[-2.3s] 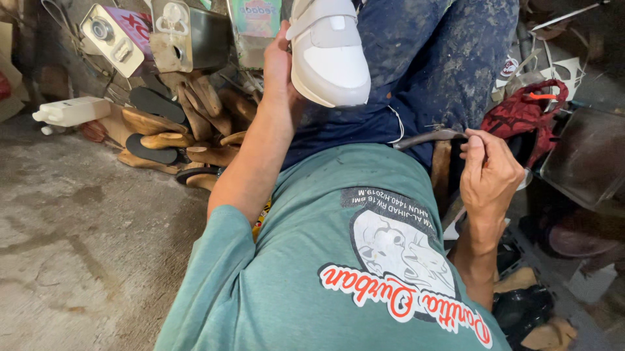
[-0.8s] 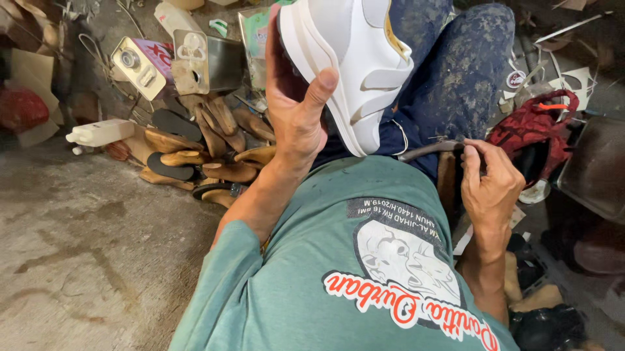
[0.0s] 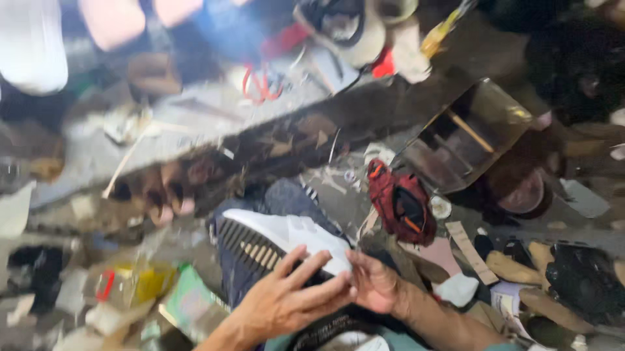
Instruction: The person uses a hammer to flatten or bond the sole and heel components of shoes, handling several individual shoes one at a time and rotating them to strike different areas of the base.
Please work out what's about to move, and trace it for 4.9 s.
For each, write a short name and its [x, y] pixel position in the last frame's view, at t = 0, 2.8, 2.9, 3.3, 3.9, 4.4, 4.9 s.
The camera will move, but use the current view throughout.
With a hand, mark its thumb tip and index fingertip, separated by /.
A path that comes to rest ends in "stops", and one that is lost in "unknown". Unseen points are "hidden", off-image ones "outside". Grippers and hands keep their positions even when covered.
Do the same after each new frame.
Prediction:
white and grey velcro sneaker: hidden hidden hidden [310, 214] [268, 228] [279, 233] [277, 231]
cobbler's hammer with wooden handle: [341, 256] [341, 256] [341, 256] [341, 256] [339, 262] [374, 216] [341, 209]
left hand: [329, 305]/[356, 299] [337, 230]/[325, 211] [325, 235]/[308, 205] [308, 266]/[284, 222] [289, 253]/[252, 217] [308, 242]/[262, 210] [305, 238]/[262, 209]

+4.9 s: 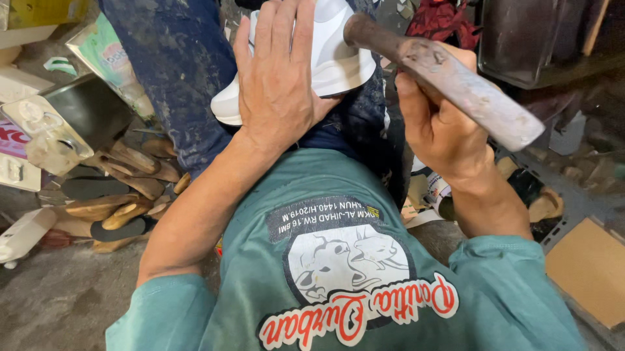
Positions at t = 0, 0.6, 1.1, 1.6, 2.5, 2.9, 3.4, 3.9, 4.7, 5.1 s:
white and grey velcro sneaker: [314, 60] [317, 59] [336, 57] [333, 60] [321, 101] [308, 109] [296, 109] [255, 108] [234, 123] [211, 124]
cobbler's hammer with wooden handle: [437, 78] [441, 48] [445, 40] [437, 75] [479, 90] [493, 214] [426, 179] [393, 113] [343, 106] [396, 88]
left hand: [348, 89]/[308, 3] [351, 85]/[307, 1] [365, 93]/[322, 0] [352, 109]/[340, 72] [340, 119]/[312, 53] [331, 135]/[298, 74] [337, 134]/[283, 63] [294, 156]/[212, 73] [260, 171]/[164, 96] [230, 185]/[112, 111]
right hand: [390, 88]/[406, 57] [414, 62]/[407, 77] [427, 49]/[419, 57] [436, 81]/[426, 87] [460, 106]/[451, 106] [438, 206]/[434, 196] [395, 166]/[409, 151] [363, 130]/[364, 140] [320, 127]/[324, 115] [370, 110]/[373, 101]

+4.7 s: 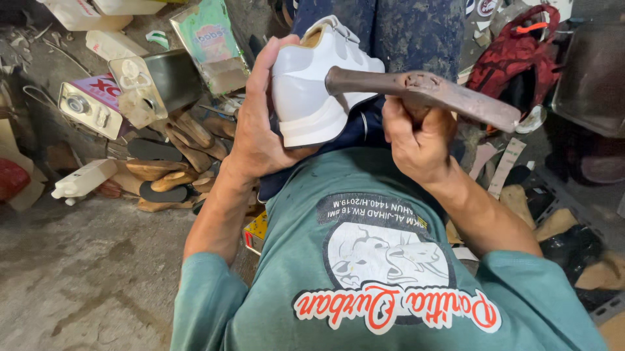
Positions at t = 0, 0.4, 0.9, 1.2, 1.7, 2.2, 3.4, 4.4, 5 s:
white and grey velcro sneaker: [320, 83] [302, 77] [304, 82] [364, 70] [381, 36] [378, 38] [374, 40] stops
cobbler's hammer with wooden handle: [422, 93] [482, 82] [445, 135] [455, 106] stops
left hand: [330, 137]/[268, 44] [302, 141]/[224, 45] [274, 157]/[233, 17] [304, 14]/outside outside outside stops
right hand: [394, 109]/[402, 97] [449, 100]/[454, 94] [441, 153]/[443, 156] [463, 110]/[461, 88] [377, 88]/[395, 24] [389, 72]/[389, 16] outside/[406, 10] [397, 7]/[405, 23] [399, 15]/[407, 29]

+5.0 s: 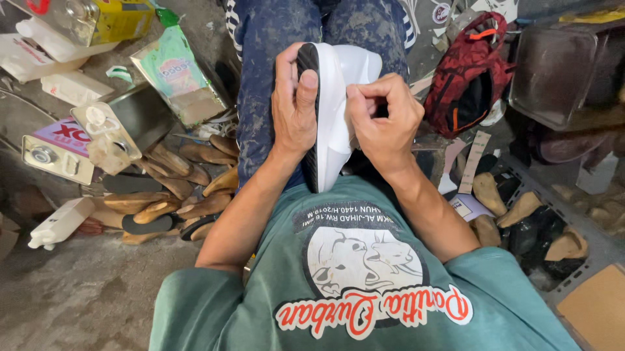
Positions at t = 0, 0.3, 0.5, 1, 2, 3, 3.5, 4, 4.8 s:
white and grey velcro sneaker: [334, 112] [332, 112] [334, 109] [336, 113] [319, 94] [319, 92] [330, 85] [331, 90] [334, 103]
cobbler's hammer with wooden handle: [423, 148] [423, 148] [423, 148] [423, 148] [423, 148] [343, 125] [489, 129] [494, 138] [440, 152]
left hand: [307, 81]/[309, 54] [306, 81]/[308, 54] [310, 82]/[310, 55] [310, 94]/[297, 50] [307, 140]/[251, 101] [304, 132]/[258, 99] [312, 131]/[256, 87] [334, 138]/[288, 75] [361, 126]/[374, 63]
right hand: [354, 86]/[363, 98] [352, 78]/[361, 90] [353, 57]/[360, 72] outside/[414, 25] [404, 157]/[427, 155] [337, 138]/[343, 121] [468, 139]/[465, 134] [469, 149]/[464, 146] [418, 150]/[429, 139]

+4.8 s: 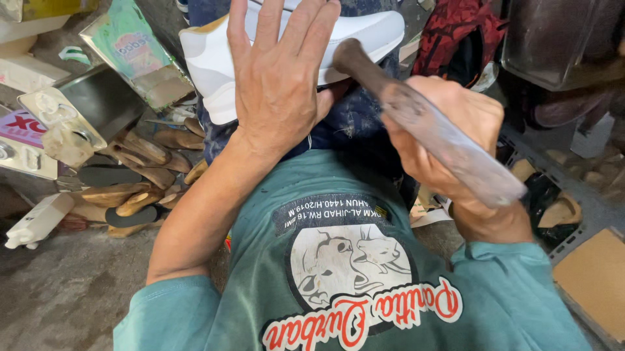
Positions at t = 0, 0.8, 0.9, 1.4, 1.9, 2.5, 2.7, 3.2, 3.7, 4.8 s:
white and grey velcro sneaker: [293, 63] [290, 60] [293, 58] [313, 46] [337, 41] [316, 80] [313, 83] [272, 84] [246, 89] [215, 88]
cobbler's hammer with wooden handle: [415, 112] [485, 42] [485, 36] [486, 47] [487, 38] [558, 192] [508, 214] [473, 137] [417, 165] [367, 57]
left hand: [329, 91]/[333, 7] [335, 102]/[326, 17] [337, 99]/[327, 19] [360, 95]/[334, 21] [342, 108]/[329, 34] [348, 149]/[335, 97] [336, 150]/[332, 103] [285, 164]/[266, 107] [253, 177]/[228, 124] [196, 177]/[163, 130]
right hand: [390, 113]/[404, 99] [448, 68]/[469, 73] [457, 54]/[478, 51] [448, 70]/[465, 40] [456, 53]/[447, 93] [497, 196]/[498, 175] [448, 187]/[472, 200] [422, 145]/[423, 173] [375, 167]/[394, 162] [344, 83]/[352, 119]

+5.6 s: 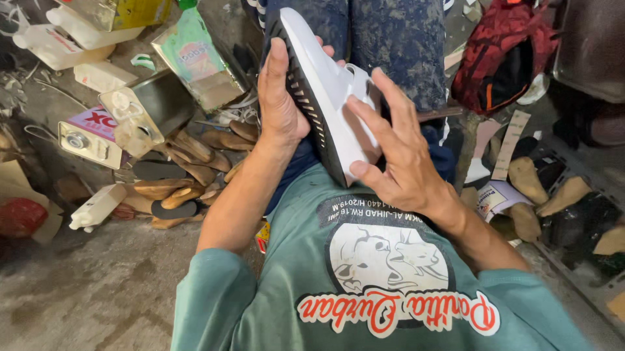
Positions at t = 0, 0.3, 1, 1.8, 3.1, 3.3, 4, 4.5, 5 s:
white and grey velcro sneaker: [327, 98] [313, 87] [315, 90] stops
left hand: [276, 52]/[316, 46] [273, 51]/[304, 42] [282, 56]/[300, 42] [294, 55]/[305, 41] [299, 47]/[303, 45] [297, 48]/[302, 46] [300, 50]/[303, 48] [297, 49]/[303, 49] [276, 46]/[298, 38]
right hand: [356, 171]/[353, 109] [336, 168]/[328, 103] [346, 157]/[333, 102] [346, 124]/[329, 69] [334, 70]/[349, 78] [329, 53]/[344, 62] [333, 71]/[349, 82] [334, 72]/[349, 83] [361, 116]/[359, 88]

